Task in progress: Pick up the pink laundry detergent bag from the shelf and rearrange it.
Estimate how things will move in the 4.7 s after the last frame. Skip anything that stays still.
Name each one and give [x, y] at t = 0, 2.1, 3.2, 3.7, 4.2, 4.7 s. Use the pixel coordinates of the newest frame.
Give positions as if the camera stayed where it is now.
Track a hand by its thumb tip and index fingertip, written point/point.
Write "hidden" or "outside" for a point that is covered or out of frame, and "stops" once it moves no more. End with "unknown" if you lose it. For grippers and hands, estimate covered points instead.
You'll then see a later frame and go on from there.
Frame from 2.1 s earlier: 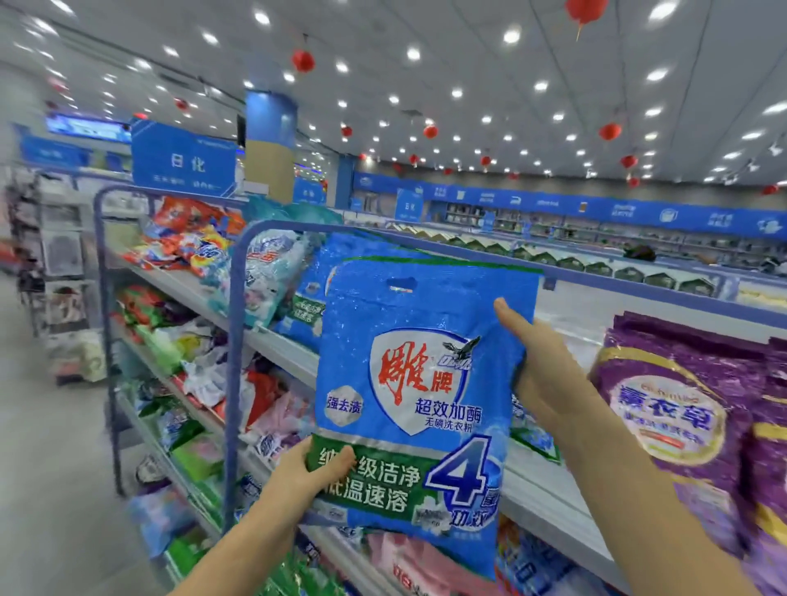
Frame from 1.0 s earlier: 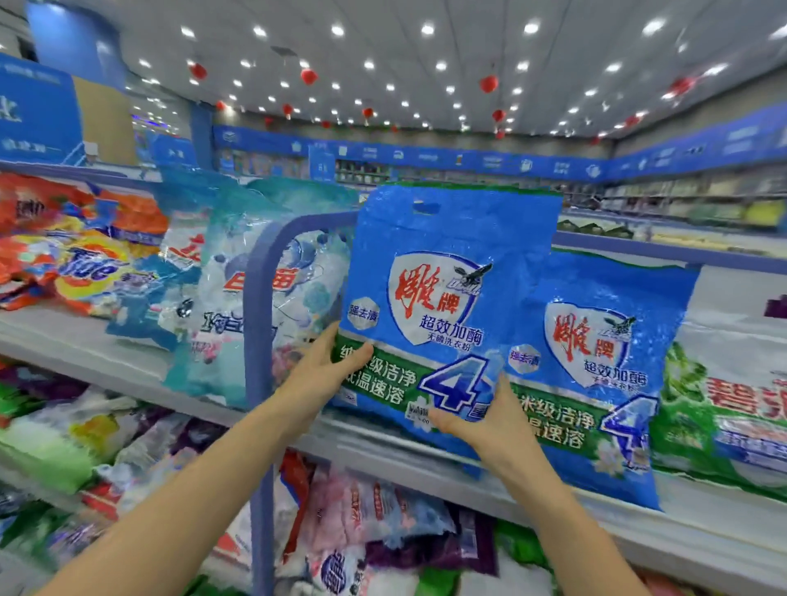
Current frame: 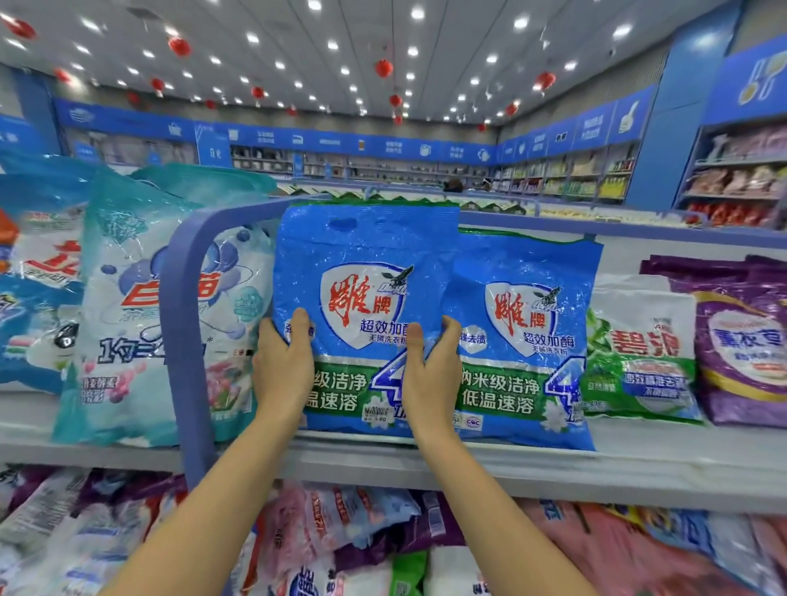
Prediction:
left hand: [292, 307]/[291, 313] outside outside outside outside outside
right hand: [411, 320]/[426, 314] outside outside outside outside outside

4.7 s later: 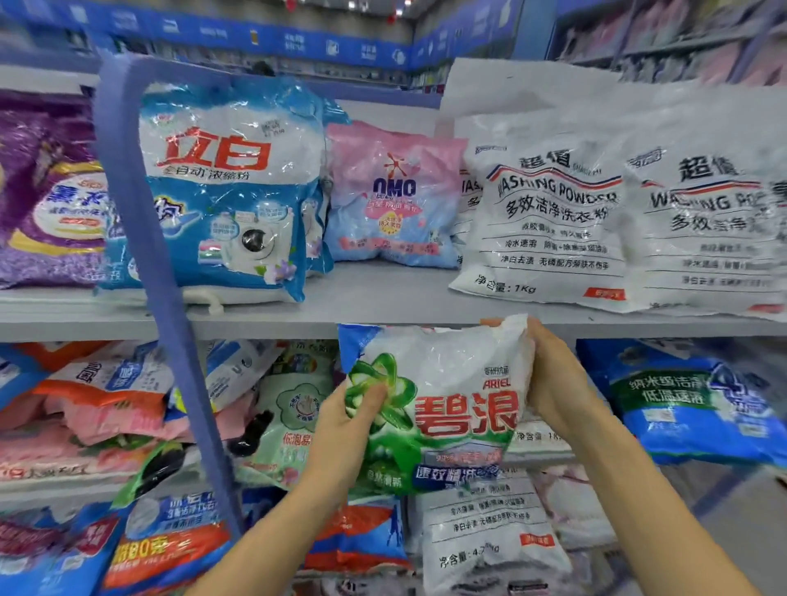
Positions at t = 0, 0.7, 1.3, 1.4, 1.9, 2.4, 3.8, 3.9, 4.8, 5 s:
green and white Ariel detergent bag: [433, 406] [273, 297] outside outside outside outside outside outside outside outside
left hand: [383, 388]/[393, 388] [196, 256]/[211, 288] outside outside outside outside outside outside outside outside
right hand: [520, 315]/[478, 328] [395, 244]/[373, 257] outside outside outside outside outside outside outside outside

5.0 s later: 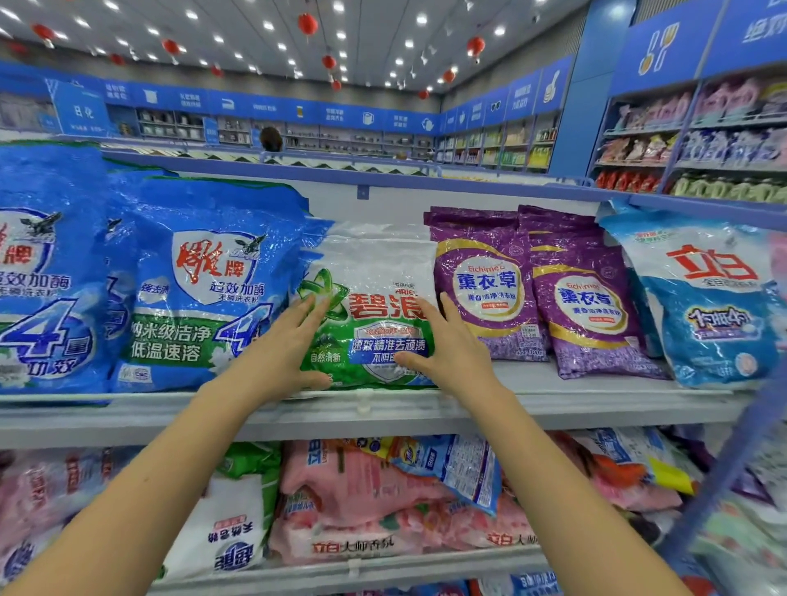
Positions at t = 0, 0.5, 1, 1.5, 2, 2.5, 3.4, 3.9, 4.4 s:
purple lavender detergent bag: hidden hidden [719, 456] [719, 456] [719, 456] [719, 456] outside outside outside
left hand: [337, 377]/[327, 285] [425, 364]/[421, 336] [611, 543]/[652, 582] [768, 588]/outside outside outside outside outside outside
right hand: [393, 353]/[418, 293] [675, 418]/[670, 409] outside outside outside [773, 461]/[759, 445] outside outside outside

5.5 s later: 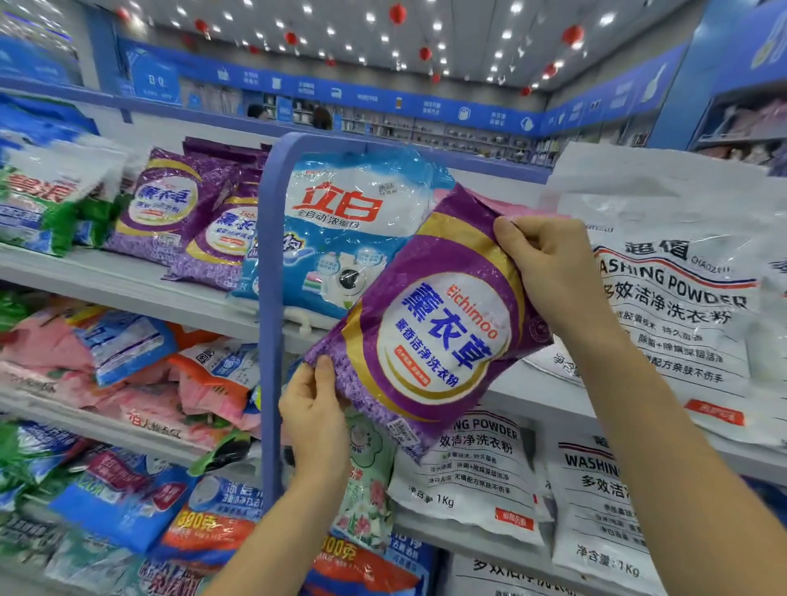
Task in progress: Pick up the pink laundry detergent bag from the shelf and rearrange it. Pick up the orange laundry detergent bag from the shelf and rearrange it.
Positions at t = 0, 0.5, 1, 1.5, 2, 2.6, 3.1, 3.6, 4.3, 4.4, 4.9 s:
purple lavender detergent bag: [430, 326] [337, 280] [180, 205] [118, 178] [153, 215] stops
orange OMO detergent bag: [221, 372] [221, 372] [221, 372] [221, 372] [221, 372] [221, 372] [221, 372] [221, 372] [221, 372] [233, 352] [150, 349]
left hand: [323, 354]/[346, 368] [197, 321]/[235, 328] [66, 257]/[90, 285] [49, 223]/[48, 204] [152, 253]/[152, 195] [162, 250]/[140, 187] outside outside outside outside [22, 367]/[29, 368]
right hand: [494, 214]/[504, 267] [357, 140]/[387, 177] [89, 40]/[143, 58] [49, 67]/[91, 83] [131, 133]/[161, 134] [136, 147]/[153, 157] [144, 229]/[135, 238] [210, 416]/[192, 433] [254, 371]/[264, 372] [250, 356]/[260, 365] [194, 356]/[208, 354]

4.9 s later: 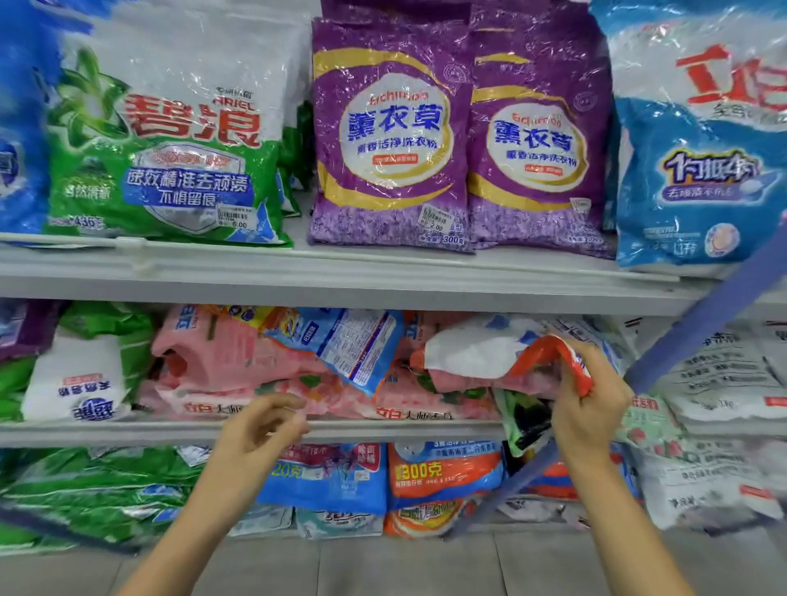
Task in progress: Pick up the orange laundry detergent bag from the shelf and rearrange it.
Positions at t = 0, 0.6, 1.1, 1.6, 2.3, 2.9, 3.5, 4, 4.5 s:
orange OMO detergent bag: [504, 353] [504, 375] [557, 475] outside hidden hidden hidden hidden hidden
left hand: [312, 413]/[306, 408] [428, 399]/[415, 357] [445, 366]/[437, 341] [149, 523]/[144, 447] unknown
right hand: [571, 349]/[557, 338] [597, 331]/[578, 380] [693, 337]/[650, 332] [551, 320]/[498, 311] unknown

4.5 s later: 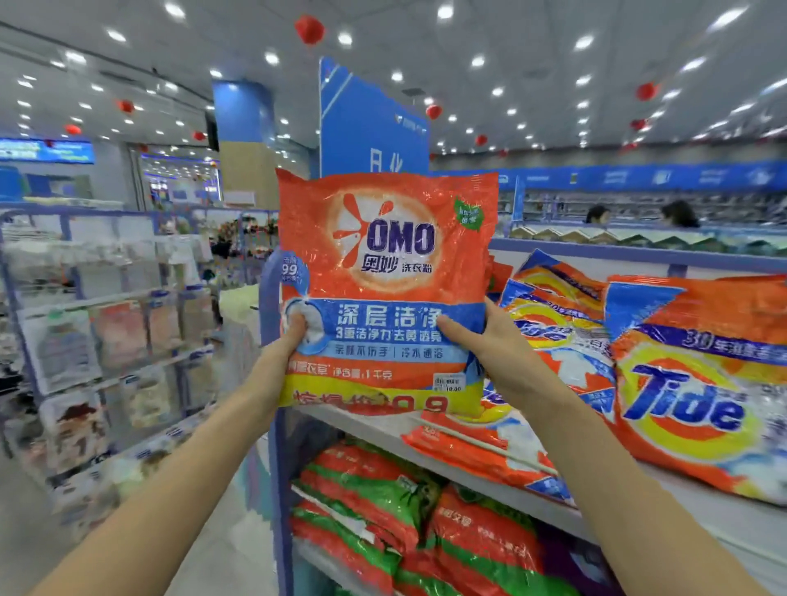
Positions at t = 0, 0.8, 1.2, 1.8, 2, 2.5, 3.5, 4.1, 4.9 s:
orange OMO detergent bag: [384, 292] [376, 315] [369, 316] [356, 315] [368, 317] [340, 316] hidden hidden hidden
left hand: [305, 316]/[333, 337] [334, 301]/[347, 324] [325, 303]/[343, 317] [328, 310]/[330, 314] [335, 310]/[335, 319] [337, 369]/[339, 334] [563, 563]/[549, 530] [564, 568]/[550, 533] outside
right hand: [436, 317]/[453, 293] [407, 326]/[443, 310] [419, 314]/[439, 314] [385, 327]/[428, 296] [391, 339]/[428, 308] [437, 410]/[451, 389] outside outside outside

